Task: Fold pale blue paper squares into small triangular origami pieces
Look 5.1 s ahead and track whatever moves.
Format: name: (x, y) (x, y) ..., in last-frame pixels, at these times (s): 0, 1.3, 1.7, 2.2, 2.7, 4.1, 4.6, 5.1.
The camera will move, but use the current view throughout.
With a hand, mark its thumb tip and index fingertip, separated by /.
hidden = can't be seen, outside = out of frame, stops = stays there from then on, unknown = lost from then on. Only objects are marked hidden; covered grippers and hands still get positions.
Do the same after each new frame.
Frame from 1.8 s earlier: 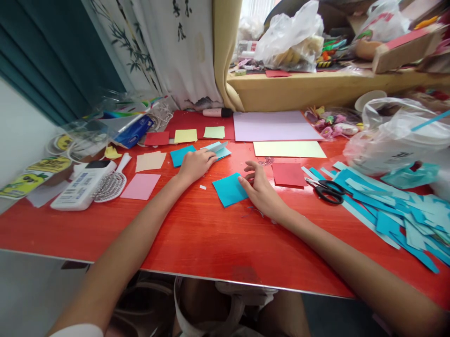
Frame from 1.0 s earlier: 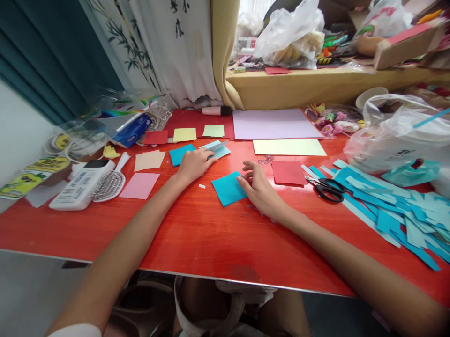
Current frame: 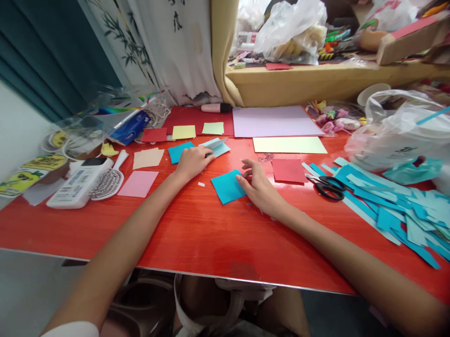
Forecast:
left hand: (215, 155)/(214, 154) (214, 155)/(214, 154) (213, 155)/(214, 154) (210, 152)/(211, 154) (209, 152)/(208, 154) (211, 149)/(207, 156) stops
right hand: (238, 175)/(241, 162) (238, 177)/(240, 163) (238, 176)/(239, 163) (239, 175)/(240, 164) (240, 171)/(239, 164) (214, 141)/(218, 139) stops

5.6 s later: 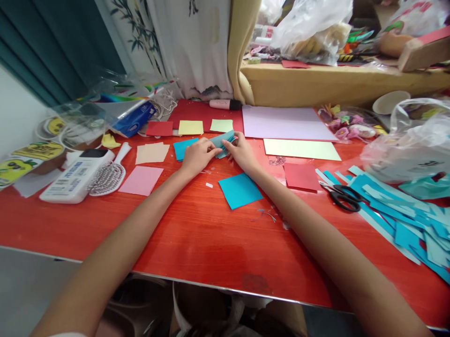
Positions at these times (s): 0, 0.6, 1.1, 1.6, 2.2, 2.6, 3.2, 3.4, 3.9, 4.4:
bunch of pale blue paper squares: (223, 140) (224, 140) (213, 121) (246, 198) (249, 201) stops
teal paper square: hidden hidden (220, 145) (220, 145) (219, 144) (219, 146) (185, 126) (193, 147) (187, 148) (187, 148)
left hand: (220, 148)/(215, 154) (216, 149)/(216, 150) (202, 130)/(201, 133) (242, 181)/(239, 183) (220, 153)/(220, 153) (218, 152)/(219, 156) (177, 134)/(175, 133) (188, 154)/(178, 153) (252, 202)/(239, 180) (250, 200)/(238, 183)
right hand: (223, 140)/(228, 135) (224, 139)/(229, 135) (232, 140)/(232, 134) (232, 143)/(229, 137) (227, 145)/(223, 143) (224, 148)/(223, 142) (233, 148)/(229, 138) (236, 147)/(234, 141) (238, 143)/(236, 144) (245, 151)/(243, 154)

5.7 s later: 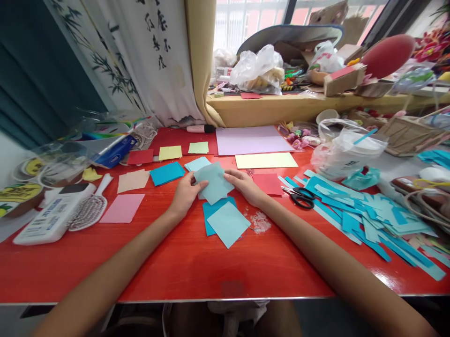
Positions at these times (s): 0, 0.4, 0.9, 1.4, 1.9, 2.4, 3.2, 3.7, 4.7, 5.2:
teal paper square: (213, 212) (213, 212) (213, 212) (213, 212) (210, 197) (205, 176) hidden hidden (228, 179) (224, 179)
bunch of pale blue paper squares: (214, 182) (211, 180) (213, 182) (226, 169) (243, 176) (228, 181) (227, 186) (226, 185) (220, 185) (220, 188)
left hand: (211, 179)/(207, 176) (204, 175)/(200, 174) (204, 177)/(200, 172) (223, 220)/(212, 203) (214, 201)/(213, 191) (220, 187)/(208, 169) (220, 194)/(212, 172) (219, 192)/(213, 170) (203, 177)/(208, 176) (206, 179)/(207, 179)
right hand: (224, 175)/(219, 176) (219, 181)/(218, 183) (222, 178)/(223, 181) (235, 168)/(236, 172) (241, 174)/(236, 176) (238, 178)/(240, 176) (229, 192)/(235, 176) (234, 185)/(235, 172) (232, 186)/(229, 177) (234, 182)/(227, 183)

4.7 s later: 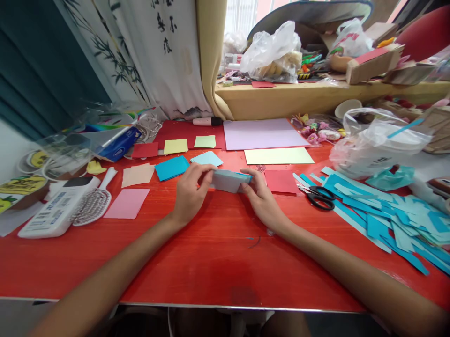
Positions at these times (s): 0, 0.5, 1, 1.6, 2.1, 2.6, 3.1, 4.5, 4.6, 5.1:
bunch of pale blue paper squares: (229, 182) (229, 185) (235, 185) (235, 181) (232, 187) (228, 181) (233, 191) (235, 187) (235, 185) (243, 174)
left hand: (212, 172)/(217, 171) (215, 175)/(215, 175) (225, 180)/(218, 170) (218, 178)/(217, 181) (218, 177)/(219, 174) (209, 171)/(208, 173) (222, 183)/(219, 177) (221, 185)/(222, 190) (222, 187)/(225, 190) (234, 203)/(240, 198)

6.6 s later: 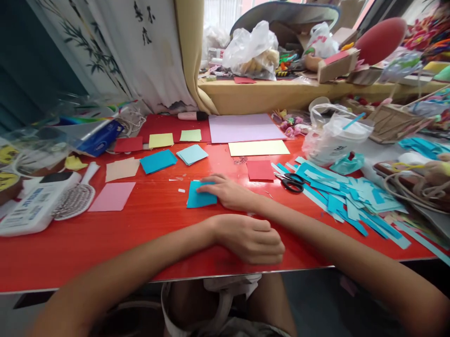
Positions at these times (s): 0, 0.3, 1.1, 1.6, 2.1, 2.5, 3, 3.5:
teal paper square: (201, 194) (199, 183) (206, 184) stops
left hand: (280, 263)/(276, 255) (250, 229)/(254, 224) (201, 192)/(205, 181) (201, 193)/(205, 182) (200, 192)/(205, 181) (201, 191)/(205, 181) (203, 191)/(205, 181) (204, 183)/(202, 178)
right hand: (217, 190)/(199, 190) (216, 183)/(199, 180) (216, 180)/(209, 176) (216, 181)/(208, 178) (215, 185)/(207, 176) (217, 193)/(207, 177) (216, 190)/(208, 188) (219, 176)/(216, 179)

